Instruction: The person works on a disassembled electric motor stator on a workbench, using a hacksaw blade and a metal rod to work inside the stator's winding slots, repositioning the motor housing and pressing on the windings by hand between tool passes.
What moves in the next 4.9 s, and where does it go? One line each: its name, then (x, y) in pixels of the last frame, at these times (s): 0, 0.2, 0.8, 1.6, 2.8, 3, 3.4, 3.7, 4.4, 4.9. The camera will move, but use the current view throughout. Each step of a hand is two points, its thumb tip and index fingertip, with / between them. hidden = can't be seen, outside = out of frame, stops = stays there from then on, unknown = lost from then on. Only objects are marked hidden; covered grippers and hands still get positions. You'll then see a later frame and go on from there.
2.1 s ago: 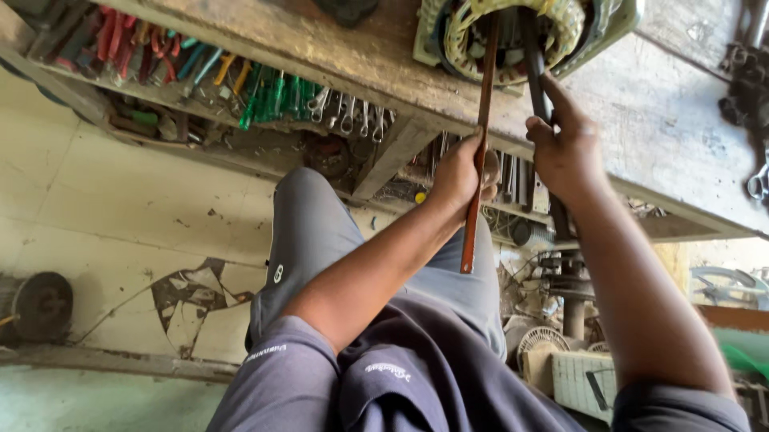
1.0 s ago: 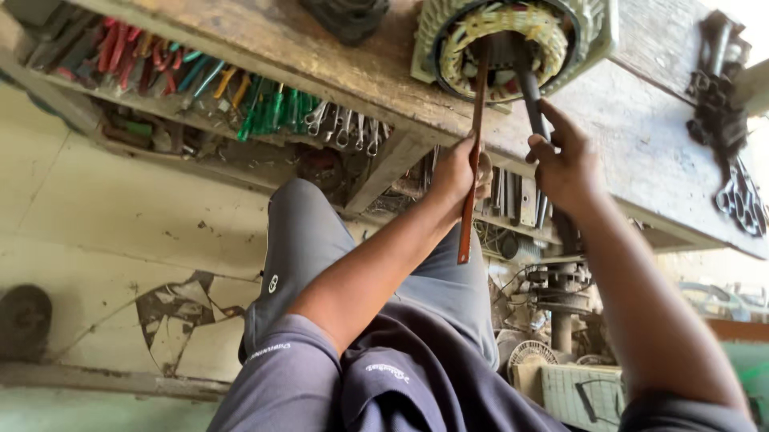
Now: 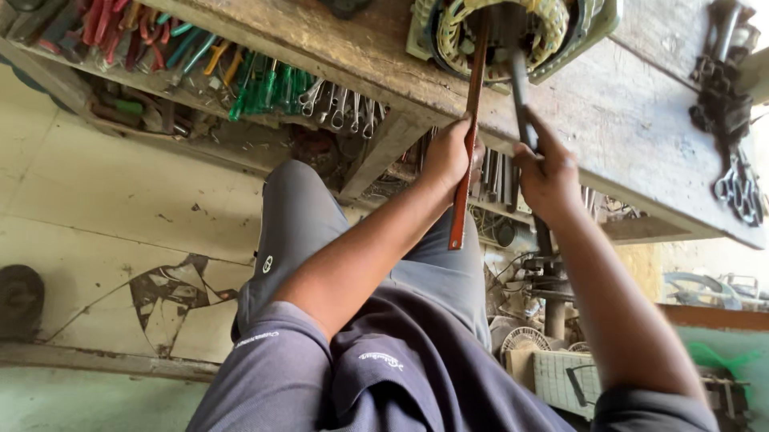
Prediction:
orange hacksaw blade: (470, 130) (470, 127) (459, 144) (471, 129) (484, 138) (494, 135) (493, 135) (489, 134) stops
dark metal rod: (526, 134) (533, 138) (513, 152) (526, 180) (539, 158) (542, 156) (543, 154) stops
left hand: (467, 118)/(475, 145) (466, 119)/(474, 146) (453, 139)/(459, 169) (466, 116)/(474, 140) (481, 126)/(492, 143) (488, 130)/(499, 147) (487, 133)/(497, 149) (483, 130)/(492, 149) stops
right hand: (519, 144)/(534, 104) (522, 139)/(534, 103) (517, 174)/(527, 137) (523, 213)/(535, 172) (533, 190)/(551, 148) (537, 186)/(556, 145) (536, 188)/(557, 147) (533, 187)/(554, 147) (528, 186)/(549, 145) (532, 178)/(549, 137)

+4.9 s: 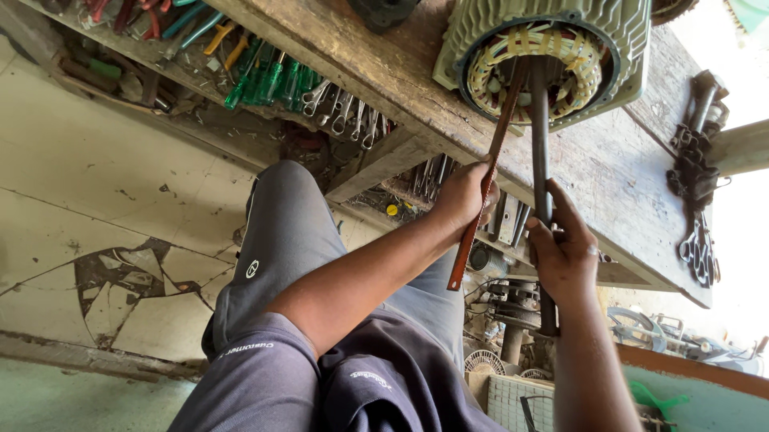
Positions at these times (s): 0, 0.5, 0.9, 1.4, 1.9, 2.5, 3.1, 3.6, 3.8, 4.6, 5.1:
dark metal rod: (543, 194) (551, 192) (547, 196) (547, 195) (546, 195) (553, 194) (560, 193) (549, 194) stops
left hand: (484, 165)/(493, 180) (490, 168)/(500, 187) (491, 161)/(501, 189) (494, 167)/(503, 195) (491, 164)/(500, 192) (498, 184)/(505, 192) (489, 177)/(500, 196) stops
right hand: (532, 221)/(553, 184) (539, 219)/(556, 183) (544, 227)/(559, 190) (542, 228)/(558, 192) (541, 227)/(557, 191) (541, 227)/(555, 191) (552, 224)/(570, 189) stops

